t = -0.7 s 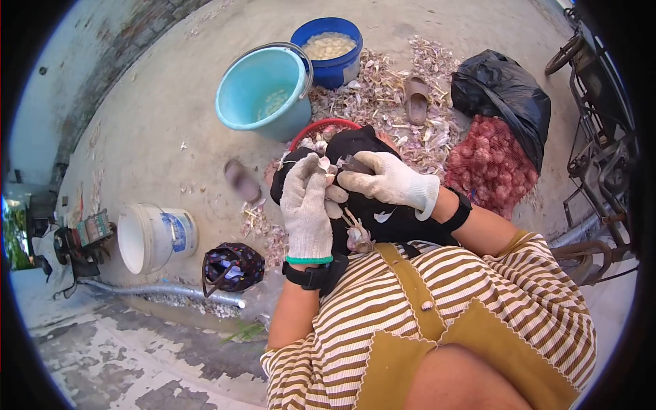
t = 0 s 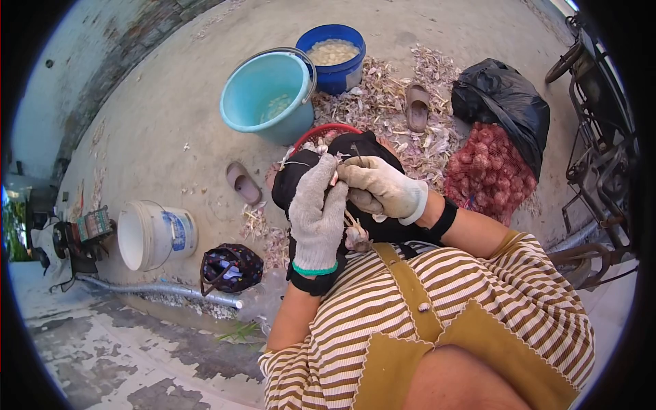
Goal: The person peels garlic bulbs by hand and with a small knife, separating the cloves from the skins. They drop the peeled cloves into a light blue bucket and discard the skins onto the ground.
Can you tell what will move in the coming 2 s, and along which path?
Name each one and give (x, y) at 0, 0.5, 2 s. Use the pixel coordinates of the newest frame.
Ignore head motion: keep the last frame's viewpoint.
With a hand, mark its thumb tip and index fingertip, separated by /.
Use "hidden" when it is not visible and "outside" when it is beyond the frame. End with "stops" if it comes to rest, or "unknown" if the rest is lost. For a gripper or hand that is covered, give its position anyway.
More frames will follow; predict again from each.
garlic clove: (334, 176) (334, 179) (345, 196)
small knife: (343, 165) (348, 180) (360, 184)
left hand: (338, 187)/(327, 162) (327, 182)/(327, 161) (345, 206)/(346, 186)
right hand: (342, 166)/(334, 182) (352, 179)/(358, 204) (378, 198)/(380, 178)

